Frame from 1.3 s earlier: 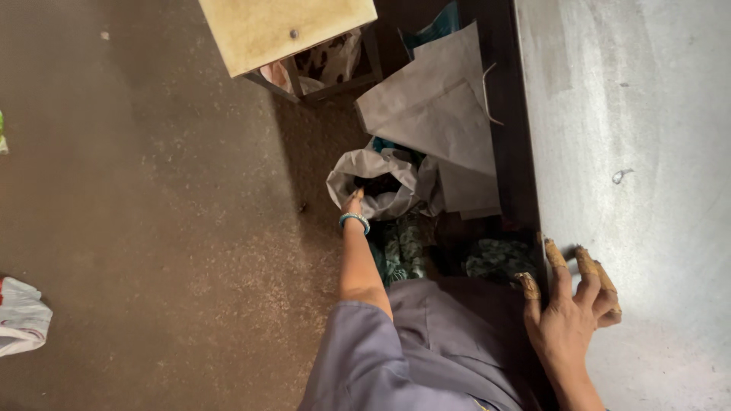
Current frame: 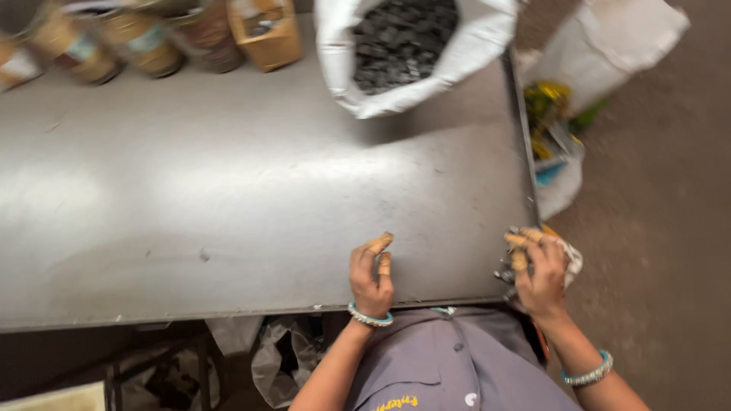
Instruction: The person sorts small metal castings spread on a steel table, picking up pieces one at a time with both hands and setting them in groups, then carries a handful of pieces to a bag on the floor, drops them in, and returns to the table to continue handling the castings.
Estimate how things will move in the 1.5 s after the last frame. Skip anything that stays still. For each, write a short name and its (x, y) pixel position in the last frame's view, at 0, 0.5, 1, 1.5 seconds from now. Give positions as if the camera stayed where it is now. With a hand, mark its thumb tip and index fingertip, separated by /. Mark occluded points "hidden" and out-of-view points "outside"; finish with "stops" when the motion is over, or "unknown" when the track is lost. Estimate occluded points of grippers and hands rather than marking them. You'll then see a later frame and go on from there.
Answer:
handful of small metal castings: (509, 272) (509, 272) (485, 257) (491, 256)
left hand: (382, 255)/(385, 239) (417, 264)/(423, 249) (433, 286)/(451, 226) (446, 276)/(463, 226)
right hand: (515, 252)/(511, 235) (507, 271)/(526, 250) (490, 250)/(511, 228) (495, 258)/(515, 236)

